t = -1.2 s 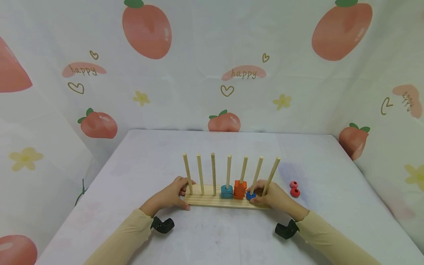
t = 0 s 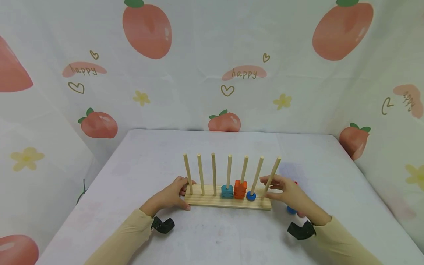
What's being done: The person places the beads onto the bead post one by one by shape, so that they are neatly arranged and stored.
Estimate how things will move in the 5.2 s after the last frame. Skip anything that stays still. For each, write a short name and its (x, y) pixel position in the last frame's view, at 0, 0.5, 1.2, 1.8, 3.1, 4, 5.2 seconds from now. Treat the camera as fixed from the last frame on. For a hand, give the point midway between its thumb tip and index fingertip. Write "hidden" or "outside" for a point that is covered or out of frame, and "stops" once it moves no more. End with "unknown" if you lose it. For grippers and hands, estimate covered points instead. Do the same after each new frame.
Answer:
red round bead: (295, 193) (295, 193) (295, 192) (295, 193) (289, 161) (270, 152) (258, 170)
right hand: (261, 189) (289, 186) (295, 194) (293, 194) (286, 163) (268, 154) (254, 172)

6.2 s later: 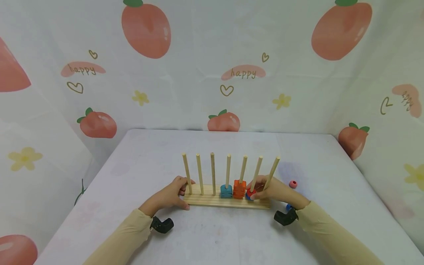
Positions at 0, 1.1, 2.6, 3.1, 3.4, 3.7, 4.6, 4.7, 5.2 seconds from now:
blue round bead: (290, 208) (290, 208) (290, 209) (286, 197) (281, 177) (287, 156) (267, 151) (265, 153) (261, 158)
right hand: (248, 196) (256, 190) (287, 214) (283, 201) (278, 179) (285, 157) (265, 152) (263, 153) (258, 160)

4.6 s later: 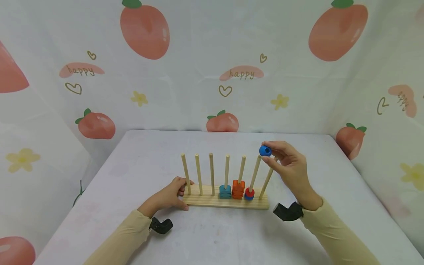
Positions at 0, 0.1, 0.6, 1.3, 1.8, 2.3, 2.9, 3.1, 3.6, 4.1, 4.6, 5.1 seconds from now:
blue round bead: (265, 151) (263, 152) (259, 158) (259, 159) (256, 167) (251, 187) stops
right hand: (264, 152) (261, 153) (256, 159) (256, 160) (253, 171) (248, 189) (247, 193) (248, 193) (256, 185) (285, 169) (293, 168) (288, 178)

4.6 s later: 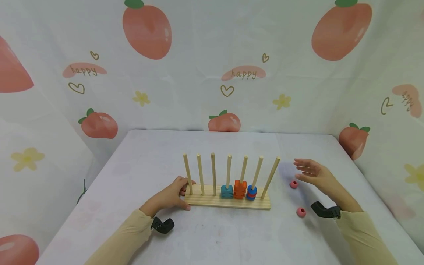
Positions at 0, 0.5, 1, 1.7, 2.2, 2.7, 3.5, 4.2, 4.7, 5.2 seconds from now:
pink round bead: (293, 185) (293, 185) (293, 184) (291, 175) (288, 160) (285, 151) (278, 156) (268, 184) (263, 196) (263, 196)
right hand: (295, 169) (290, 178) (290, 186) (287, 177) (284, 162) (282, 152) (277, 156) (265, 188) (261, 199) (261, 199)

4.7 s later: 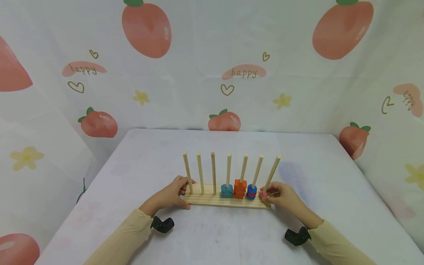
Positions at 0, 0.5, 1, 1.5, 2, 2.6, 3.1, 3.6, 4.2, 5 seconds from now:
pink round bead: (301, 212) (301, 212) (301, 212) (301, 212) (301, 212) (301, 211) (289, 184) (288, 152) (281, 150) (277, 160)
right hand: (261, 198) (261, 199) (262, 196) (282, 193) (295, 209) (295, 214) (283, 186) (285, 153) (278, 151) (272, 163)

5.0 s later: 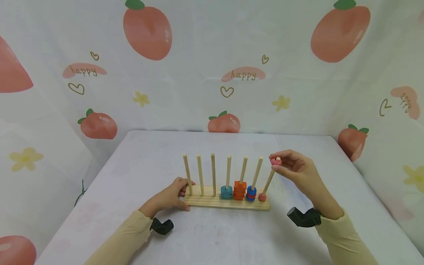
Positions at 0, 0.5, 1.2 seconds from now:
pink round bead: (276, 161) (267, 185) (264, 194)
right hand: (272, 164) (262, 187) (258, 197)

